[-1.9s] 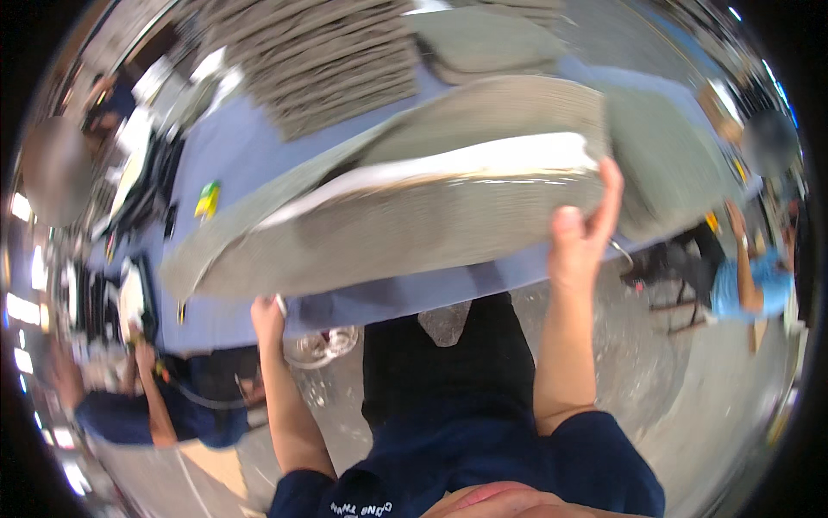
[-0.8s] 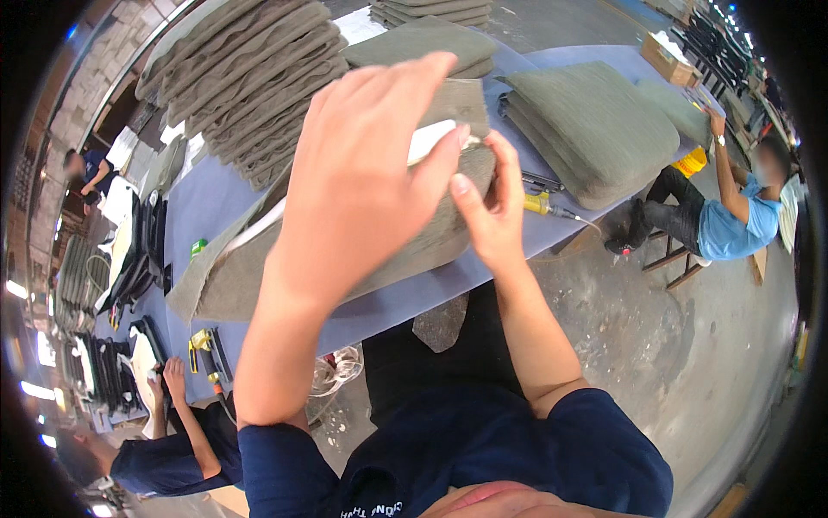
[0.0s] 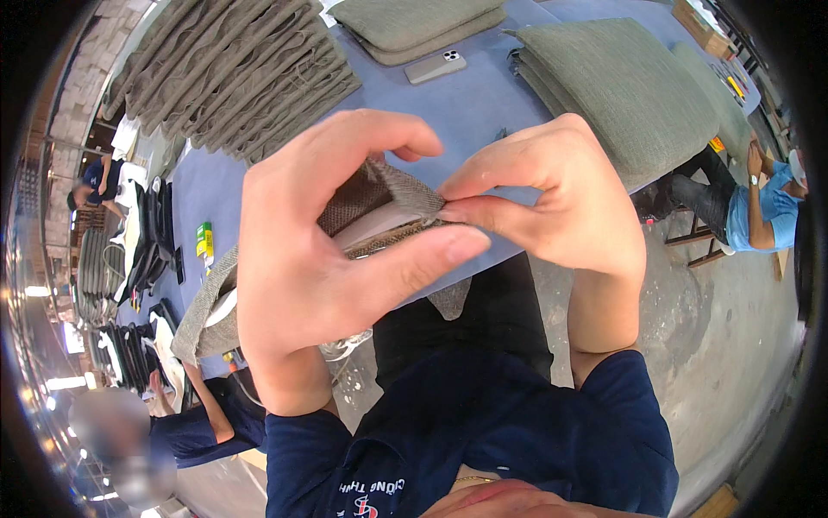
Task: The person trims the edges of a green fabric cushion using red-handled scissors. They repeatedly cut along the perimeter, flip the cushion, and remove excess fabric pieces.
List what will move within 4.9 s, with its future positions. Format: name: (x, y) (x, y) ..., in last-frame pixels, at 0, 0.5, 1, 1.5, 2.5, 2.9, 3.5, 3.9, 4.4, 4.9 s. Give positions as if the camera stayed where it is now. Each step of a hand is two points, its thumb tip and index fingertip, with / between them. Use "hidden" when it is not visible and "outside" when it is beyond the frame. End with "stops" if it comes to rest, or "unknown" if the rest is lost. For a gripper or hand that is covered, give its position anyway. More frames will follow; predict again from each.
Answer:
green fabric cushion: (375, 233) (403, 245) (368, 231) (359, 244) (348, 254) (334, 251) (344, 250) (369, 237) (368, 236) (386, 242)
left hand: (452, 231)/(426, 167) (415, 197)/(408, 180) (375, 200)/(360, 147) (365, 171)/(360, 145) (365, 177)/(358, 145) (301, 125)/(287, 133) (383, 180)/(367, 145) (379, 179)/(384, 151) (379, 180)/(386, 152) (401, 224)/(381, 192)
right hand: (462, 211)/(455, 194) (464, 206)/(454, 185) (444, 166)/(432, 147) (436, 183)/(435, 160) (433, 180)/(434, 154) (425, 171)/(439, 161) (423, 170)/(435, 153) (455, 177)/(447, 164) (454, 184)/(448, 167) (455, 227)/(455, 190)

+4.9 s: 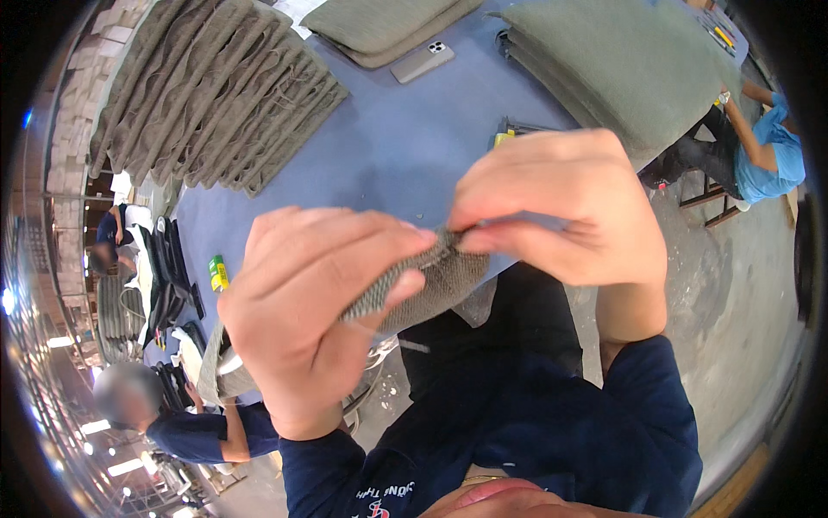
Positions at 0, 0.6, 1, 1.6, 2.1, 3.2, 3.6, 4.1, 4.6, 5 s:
green fabric cushion: (408, 291) (424, 264) (401, 273) (379, 282) (317, 212) (328, 261) (319, 253) (323, 270) (315, 266) (298, 218)
left hand: (422, 275)/(393, 236) (439, 345)/(422, 298) (455, 351)/(460, 317) (438, 328)/(454, 328) (406, 271)/(402, 258) (396, 148)/(412, 103) (386, 146)/(403, 113) (411, 161)/(420, 135) (389, 163)/(394, 153) (385, 131)/(351, 148)
right hand: (480, 257)/(476, 218) (467, 324)/(466, 257) (471, 323)/(449, 278) (446, 308)/(438, 168) (383, 184)/(407, 90) (387, 172)/(456, 77) (373, 240)/(421, 214) (375, 200)/(406, 241) (364, 205)/(407, 236) (344, 151)/(359, 195)

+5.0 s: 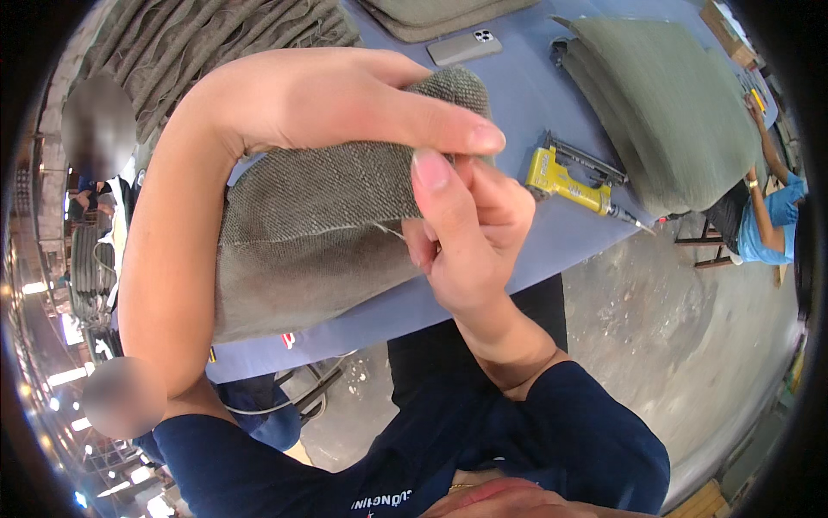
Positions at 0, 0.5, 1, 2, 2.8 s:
green fabric cushion: (330, 233) (372, 262) (384, 230) (290, 291) (376, 318)
yellow-handled screwdriver: (276, 263) (276, 263) (276, 263) hidden (444, 375)
left hand: (472, 140)/(406, 143) (556, 247)/(510, 205) (643, 265)/(629, 227) (598, 318)/(579, 240) (571, 272)/(498, 188)
right hand: (424, 160)/(425, 221) (385, 334)/(388, 327) (302, 384)/(285, 375) (267, 302)/(259, 292) (468, 387)/(445, 366)

